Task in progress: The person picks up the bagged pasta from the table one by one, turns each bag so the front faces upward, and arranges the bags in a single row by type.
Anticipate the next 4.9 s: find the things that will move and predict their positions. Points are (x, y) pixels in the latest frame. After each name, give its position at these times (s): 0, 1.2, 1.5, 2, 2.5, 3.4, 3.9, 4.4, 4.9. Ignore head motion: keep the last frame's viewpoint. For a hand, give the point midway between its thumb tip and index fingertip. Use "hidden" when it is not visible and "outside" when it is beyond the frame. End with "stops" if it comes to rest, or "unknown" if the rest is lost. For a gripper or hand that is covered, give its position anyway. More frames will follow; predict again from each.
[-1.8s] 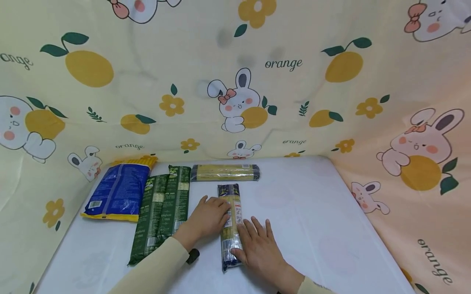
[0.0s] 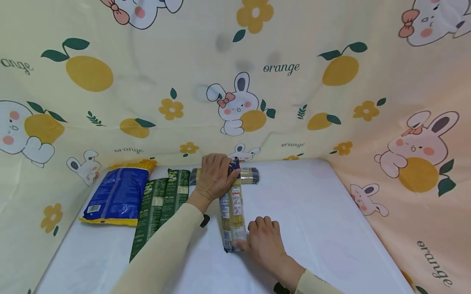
clear spaghetti bag with gold print and dark ends: (233, 206) (249, 191) (247, 191) (237, 192) (238, 198) (242, 216) (243, 218) (243, 220) (245, 216)
left hand: (238, 167) (255, 164) (251, 160) (237, 158) (233, 165) (239, 180) (242, 181) (242, 202) (244, 208)
right hand: (247, 241) (258, 224) (252, 227) (251, 218) (251, 223) (255, 241) (255, 241) (254, 237) (242, 226)

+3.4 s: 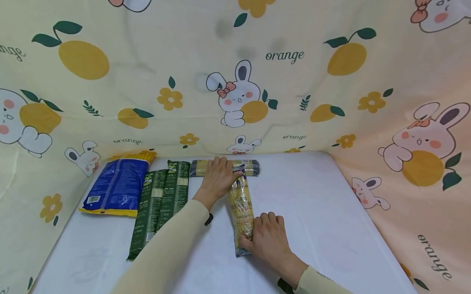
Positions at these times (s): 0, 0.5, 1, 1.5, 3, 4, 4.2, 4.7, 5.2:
clear spaghetti bag with gold print and dark ends: (242, 209) (243, 211) (243, 213) (245, 209) (258, 209) (306, 192) (308, 192) stops
left hand: (239, 173) (242, 174) (242, 195) (245, 201) unknown
right hand: (255, 234) (255, 234) (254, 230) (242, 219) (258, 217) (308, 201) (310, 199) stops

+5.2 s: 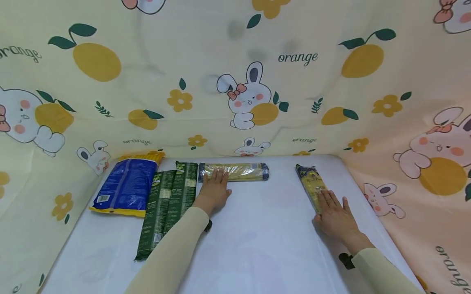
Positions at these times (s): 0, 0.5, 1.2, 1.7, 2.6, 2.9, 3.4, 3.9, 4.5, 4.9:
La Sicilia spaghetti bag with blue label: (233, 171) (233, 171) (234, 172) (239, 180) (241, 197) (241, 205) (237, 217) stops
left hand: (233, 180) (234, 174) (232, 172) (236, 180) (239, 195) (240, 195) (247, 201) (245, 189) (233, 178) (233, 177)
right hand: (322, 203) (322, 202) (321, 201) (310, 196) (267, 200) (266, 216) (260, 236) stops

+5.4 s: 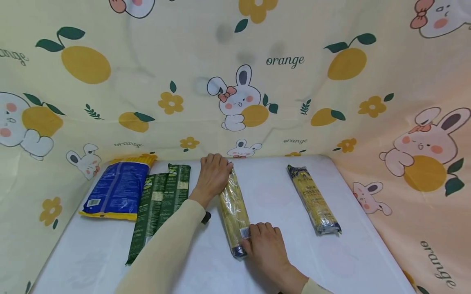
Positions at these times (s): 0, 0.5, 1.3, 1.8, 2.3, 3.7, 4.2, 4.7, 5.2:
La Sicilia spaghetti bag with blue label: (233, 208) (237, 202) (247, 186) (238, 187) (228, 190) (234, 207) (237, 208) (238, 208) (242, 213)
left hand: (232, 165) (241, 158) (249, 150) (238, 149) (219, 152) (225, 162) (228, 165) (230, 166) (235, 175)
right hand: (251, 235) (252, 238) (256, 220) (247, 223) (250, 221) (255, 234) (257, 233) stops

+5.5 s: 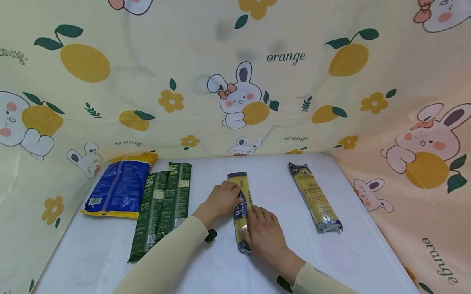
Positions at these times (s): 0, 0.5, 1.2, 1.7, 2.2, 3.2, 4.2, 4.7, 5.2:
La Sicilia spaghetti bag with blue label: (244, 211) (244, 209) (255, 199) (273, 195) (286, 196) stops
long green pasta bag: (177, 200) (177, 200) (177, 200) (177, 200) (176, 201) (197, 202) (234, 217) stops
left hand: (245, 193) (245, 199) (227, 193) (183, 183) (182, 186) (204, 188) (237, 201) unknown
right hand: (250, 219) (244, 220) (258, 208) (276, 204) (291, 205) unknown

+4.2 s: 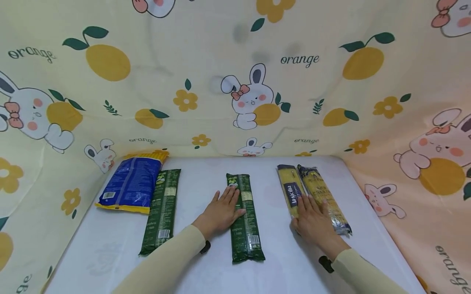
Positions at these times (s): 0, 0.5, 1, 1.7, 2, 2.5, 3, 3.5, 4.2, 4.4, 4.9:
long green pasta bag: (244, 216) (242, 216) (241, 216) (236, 215) (236, 216) (236, 216) (237, 214) (239, 206) (249, 191) (250, 191) (246, 194)
right hand: (300, 207) (279, 224) (258, 247) (260, 247) (259, 249) (259, 249) (258, 249) (258, 243) (265, 231) (265, 232) (259, 235)

